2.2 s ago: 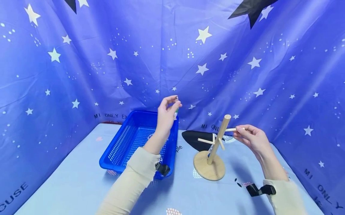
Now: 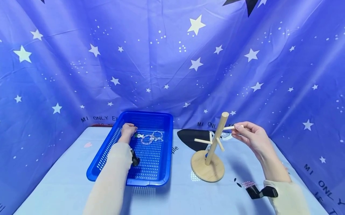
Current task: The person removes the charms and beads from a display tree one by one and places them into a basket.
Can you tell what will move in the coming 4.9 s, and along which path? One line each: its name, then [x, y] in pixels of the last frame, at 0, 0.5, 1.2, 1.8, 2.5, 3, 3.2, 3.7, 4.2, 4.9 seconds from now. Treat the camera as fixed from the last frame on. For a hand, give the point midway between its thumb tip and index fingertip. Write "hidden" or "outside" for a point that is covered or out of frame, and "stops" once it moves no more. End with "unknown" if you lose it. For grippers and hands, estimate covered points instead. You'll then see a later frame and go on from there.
blue charm: [206, 155] [206, 155] [206, 155] [206, 155] [206, 155] [207, 175] [208, 174] [198, 167] [182, 152] [155, 112]
wooden display tree: [213, 148] [213, 148] [213, 149] [211, 155] [216, 158] stops
left hand: [136, 127] [145, 115] [168, 113] [198, 134] [213, 155] [213, 160] [215, 162] [203, 152] [189, 134] [159, 95]
right hand: [238, 127] [239, 127] [240, 127] [230, 125] [225, 126] stops

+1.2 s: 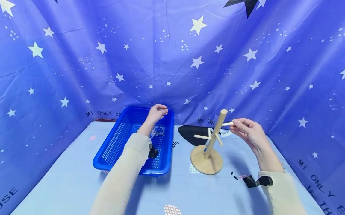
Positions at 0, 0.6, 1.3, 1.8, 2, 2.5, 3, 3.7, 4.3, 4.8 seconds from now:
blue charm: [205, 150] [205, 150] [205, 150] [205, 163] [205, 163] [196, 156] [183, 140] [158, 105] [144, 124] [135, 138]
wooden display tree: [212, 143] [210, 149] [214, 152] stops
left hand: [170, 109] [198, 129] [211, 148] [211, 153] [213, 155] [202, 145] [189, 128] [162, 91] [147, 115] [138, 127]
right hand: [237, 122] [228, 120] [223, 121] stops

